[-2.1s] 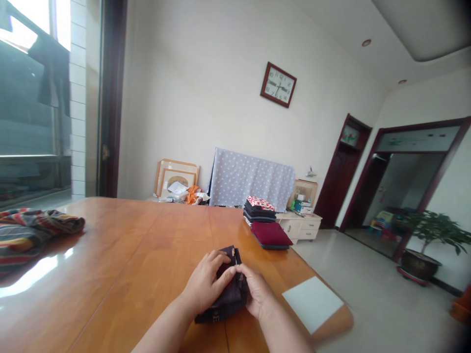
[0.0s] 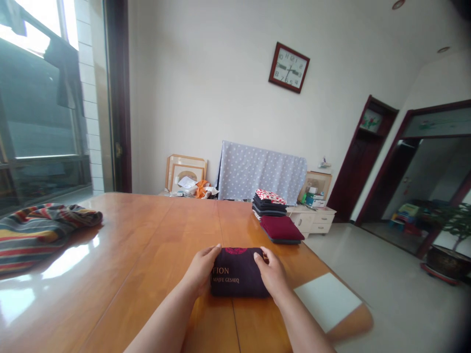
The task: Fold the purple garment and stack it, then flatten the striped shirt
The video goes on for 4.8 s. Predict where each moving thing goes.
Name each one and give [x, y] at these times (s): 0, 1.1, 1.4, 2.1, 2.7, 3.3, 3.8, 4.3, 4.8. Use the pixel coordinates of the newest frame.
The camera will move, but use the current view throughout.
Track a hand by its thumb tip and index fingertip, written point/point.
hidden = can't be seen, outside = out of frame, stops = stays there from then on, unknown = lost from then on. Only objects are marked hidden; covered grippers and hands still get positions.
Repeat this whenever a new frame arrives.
purple garment with lettering: [238, 272] [243, 272] [242, 271] [247, 269] [246, 269] [246, 267] [246, 266] [265, 251] [280, 249]
left hand: [224, 246]/[222, 249] [247, 277]/[245, 253] [247, 277]/[245, 255] [243, 265]/[243, 248] unknown
right hand: [257, 254]/[261, 247] [250, 254]/[250, 243] [249, 254]/[250, 243] [273, 250]/[270, 257] [259, 253]/[261, 268] [258, 248]/[255, 258] [260, 252]/[262, 254] [283, 242]/[275, 238] [297, 243]/[288, 239]

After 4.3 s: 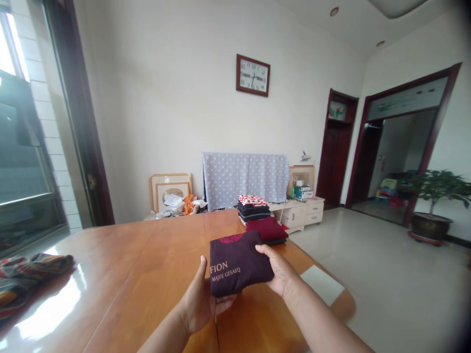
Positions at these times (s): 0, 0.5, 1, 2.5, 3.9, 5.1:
purple garment with lettering: [240, 263] [253, 258] [259, 256] [267, 225] [267, 228] [269, 223]
left hand: [210, 259]/[233, 274] [223, 255]/[245, 270] [250, 244]/[249, 245] [259, 216]/[258, 218] [273, 225]/[267, 218] [274, 212]/[273, 212]
right hand: [256, 249]/[251, 246] [270, 247]/[263, 244] [280, 243]/[274, 247] [285, 211]/[282, 214] [273, 217]/[270, 214] [303, 225]/[296, 226]

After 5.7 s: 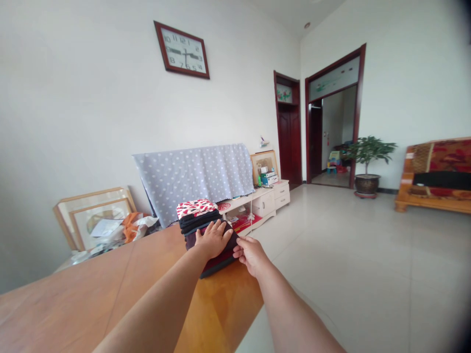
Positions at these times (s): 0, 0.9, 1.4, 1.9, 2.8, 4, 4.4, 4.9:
left hand: [231, 233]/[229, 225] [231, 230]/[226, 221] [170, 254]/[172, 250] outside/[99, 351] outside outside outside outside
right hand: [237, 239]/[236, 241] [249, 235]/[248, 237] [247, 237]/[246, 240] [238, 243]/[234, 235] [199, 294]/[193, 291] [190, 316]/[187, 305] stops

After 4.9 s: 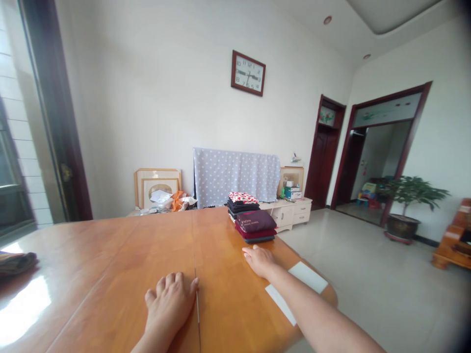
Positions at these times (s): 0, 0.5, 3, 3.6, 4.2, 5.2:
multicolored striped shirt: [15, 264] [15, 264] [15, 264] [93, 348] outside outside
left hand: [196, 281]/[184, 284] [195, 281]/[184, 285] [36, 315]/[20, 328] [82, 320]/[78, 317] outside [97, 332]/[88, 311]
right hand: [247, 254]/[244, 250] [246, 255]/[246, 254] [211, 274]/[217, 283] [210, 275]/[218, 281] [195, 275]/[203, 284] [219, 283]/[220, 299]

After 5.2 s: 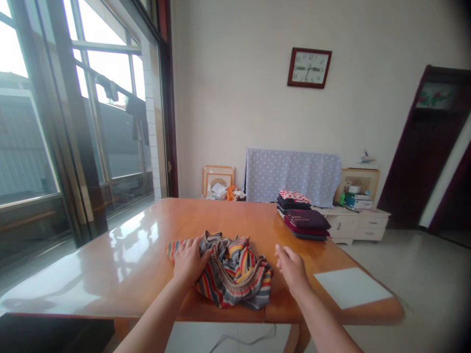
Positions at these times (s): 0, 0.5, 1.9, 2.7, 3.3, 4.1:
multicolored striped shirt: [227, 270] [225, 268] [231, 269] [236, 258] [234, 247] [228, 269]
left hand: [210, 249]/[204, 239] [195, 250]/[195, 252] [196, 245]/[195, 247] [197, 216]/[196, 216] [192, 206]/[188, 202] [243, 303]/[237, 320]
right hand: [278, 246]/[277, 258] [259, 253]/[259, 253] [286, 259]/[286, 259] [282, 224]/[282, 223] [286, 213]/[288, 207] [256, 295]/[255, 301]

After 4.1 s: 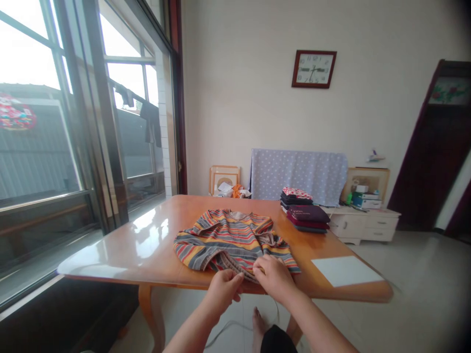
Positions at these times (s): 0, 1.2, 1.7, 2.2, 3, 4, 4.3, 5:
multicolored striped shirt: [234, 245] [234, 250] [234, 250] [240, 267] [241, 258] [244, 264] [245, 268] [249, 268]
left hand: [246, 273]/[241, 287] [235, 280]/[237, 283] [233, 278]/[235, 287] [191, 258]/[194, 256] [227, 263]/[226, 258] [244, 257]/[240, 256] [223, 246]/[226, 244] [247, 267]/[241, 243]
right hand: [256, 268]/[256, 273] [242, 285]/[242, 286] [239, 282]/[240, 287] [291, 240]/[291, 244] [242, 273]/[252, 245] [263, 235]/[253, 233] [276, 235]/[270, 232] [290, 225]/[273, 222]

